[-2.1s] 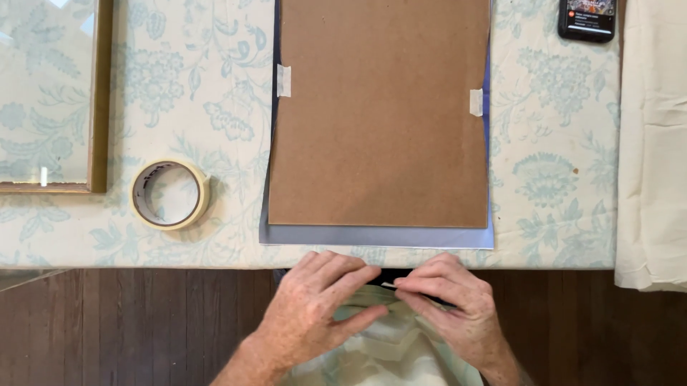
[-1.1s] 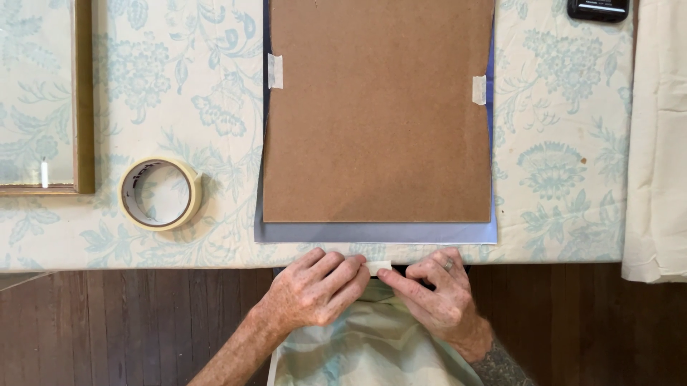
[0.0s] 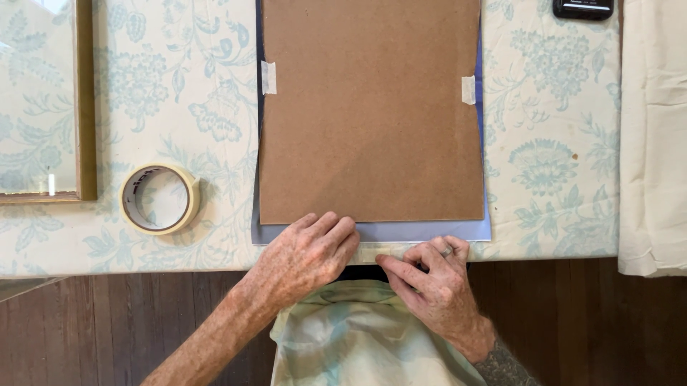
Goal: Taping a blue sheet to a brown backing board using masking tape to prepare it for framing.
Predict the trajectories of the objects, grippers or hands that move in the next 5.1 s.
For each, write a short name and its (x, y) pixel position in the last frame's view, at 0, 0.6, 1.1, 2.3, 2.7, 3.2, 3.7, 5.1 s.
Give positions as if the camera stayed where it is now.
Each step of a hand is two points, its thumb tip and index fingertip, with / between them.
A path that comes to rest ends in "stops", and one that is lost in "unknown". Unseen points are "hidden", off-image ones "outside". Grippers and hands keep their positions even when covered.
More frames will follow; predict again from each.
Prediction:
short strip of masking tape: (370, 254) (370, 255) (368, 252) (368, 253) (374, 257) (379, 254) (380, 253) (383, 221)
left hand: (345, 236)/(341, 246) (339, 238)/(336, 249) (347, 235)/(340, 245) (343, 238)/(338, 248) (368, 259)/(369, 235) (373, 269)/(371, 236) (372, 269)/(368, 238) (372, 228)/(364, 227)
right hand: (387, 261)/(378, 259) (386, 261)/(379, 260) (388, 252)/(378, 250) (393, 251)/(378, 248) (391, 252)/(379, 247) (397, 253)/(384, 241) (396, 251)/(382, 240) (386, 225)/(385, 213)

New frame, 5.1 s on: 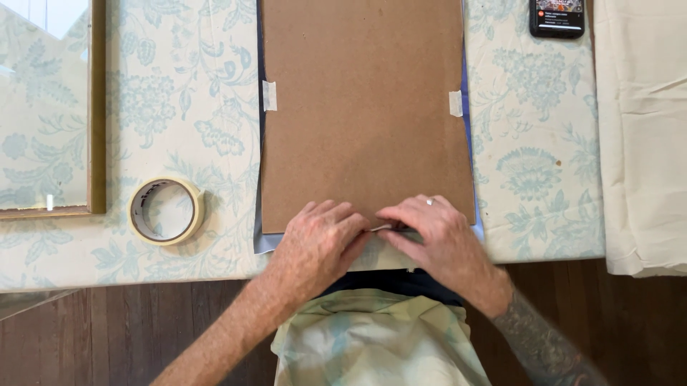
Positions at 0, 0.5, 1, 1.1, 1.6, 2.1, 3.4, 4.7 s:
short strip of masking tape: (379, 228) (375, 211) stops
blue sheet: (376, 236) (372, 222) (369, 222) (369, 222) (369, 221) (373, 221) (372, 220) (362, 226)
brown backing board: (365, 110) (365, 110) (365, 110) (365, 110) (365, 110) (365, 110) (365, 110) (368, 87)
left hand: (368, 235)/(361, 234) (361, 216)/(357, 215) (372, 216)/(359, 215) (371, 215)/(359, 215) (371, 212)/(358, 212) (370, 210)/(361, 213) (362, 205)/(354, 205) outside
right hand: (382, 232)/(380, 220) (380, 216)/(389, 215) (376, 218)/(392, 215) (375, 217)/(392, 216) (376, 213)/(394, 216) (375, 210)/(395, 213) (374, 209)/(387, 213) (383, 204)/(401, 212)

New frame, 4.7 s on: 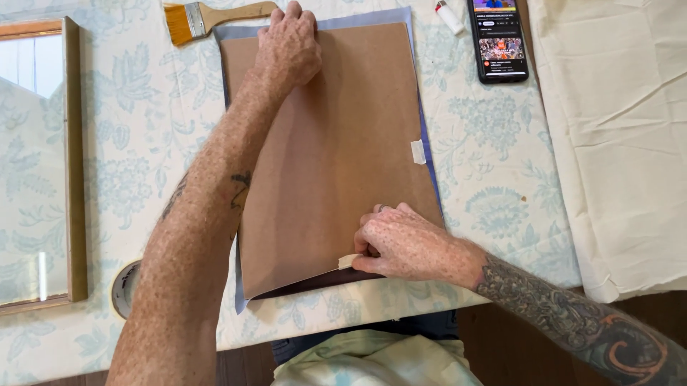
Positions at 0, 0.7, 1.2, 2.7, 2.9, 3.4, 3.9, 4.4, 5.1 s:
short strip of masking tape: (348, 262) (349, 265) (349, 271) (355, 317) stops
blue sheet: (343, 277) (346, 280) (348, 285) (352, 301) stops
brown backing board: (327, 155) (334, 160) (331, 165) (329, 171) stops
right hand: (356, 261)/(376, 266) (356, 266)/(373, 267) (353, 278)/(373, 272) (369, 353)/(362, 309) (371, 350)/(365, 314) (447, 276)/(454, 260) (444, 280)/(449, 263) (440, 272)/(451, 251) (447, 271)/(455, 251)

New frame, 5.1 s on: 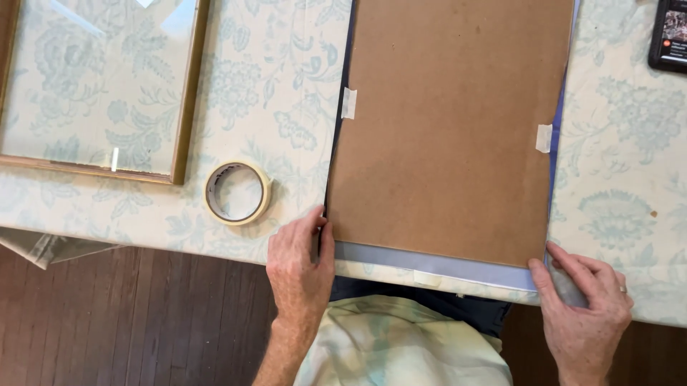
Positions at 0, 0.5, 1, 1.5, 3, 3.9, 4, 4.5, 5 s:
short strip of masking tape: (427, 279) (427, 279) (427, 279) (429, 268) (429, 232) (425, 228) stops
blue sheet: (428, 264) (428, 264) (428, 264) (429, 259) (426, 244) stops
left hand: (324, 225)/(322, 210) (380, 266)/(381, 244) (401, 256)/(404, 258) (417, 253)/(419, 244) (420, 237)/(407, 237) (419, 238)/(404, 234) (421, 241)/(404, 237) (426, 234)/(406, 233) (429, 231)/(407, 230)
right hand: (535, 263)/(553, 246) (512, 270)/(526, 256) (432, 281)/(440, 266) (446, 265)/(441, 263) (434, 241)/(448, 243) (434, 239)/(451, 240) stops

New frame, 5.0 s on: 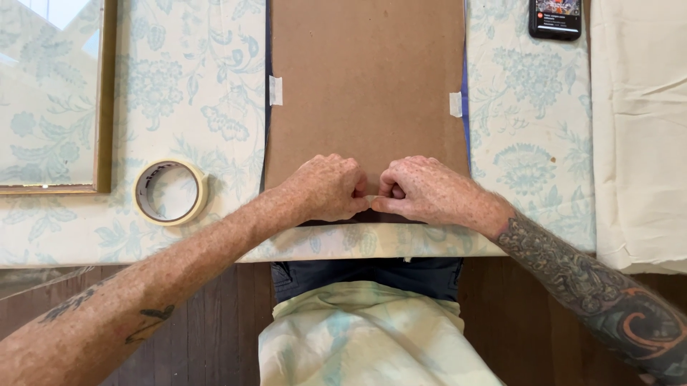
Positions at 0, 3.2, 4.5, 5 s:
blue sheet: (370, 217) (366, 215) (383, 215) (384, 212)
left hand: (371, 204)/(352, 207) (397, 38)/outside (369, 229)/(362, 206) (370, 229)/(365, 204)
right hand: (373, 205)/(393, 205) (373, 197)/(401, 206) (386, 201)/(407, 207) (386, 199)/(409, 197)

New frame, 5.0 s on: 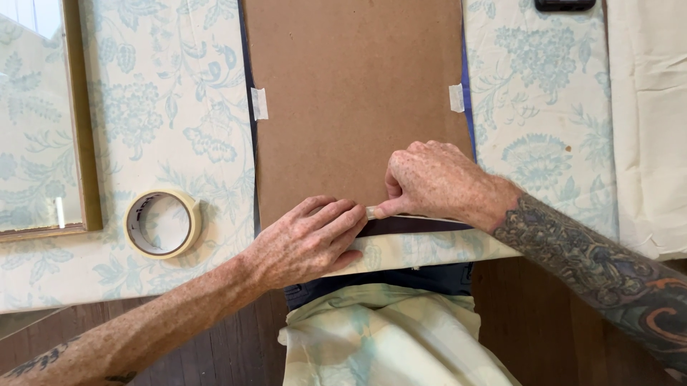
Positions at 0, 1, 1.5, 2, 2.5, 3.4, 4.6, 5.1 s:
brown backing board: (359, 105) (359, 105) (359, 105) (359, 105) (359, 105) (359, 105) (352, 98) (355, 81)
left hand: (363, 248)/(356, 221) (367, 257)/(357, 220) (365, 256)/(356, 223) (364, 256)/(358, 223) (368, 257)/(360, 218) (391, 308)/(402, 277) (386, 282)/(375, 242) (384, 277)/(379, 237)
right hand: (379, 211)/(404, 207) (377, 216)/(408, 211) (377, 212)/(401, 209) (371, 215)/(396, 208) (374, 212)/(396, 205) (399, 36)/(393, 26) outside outside

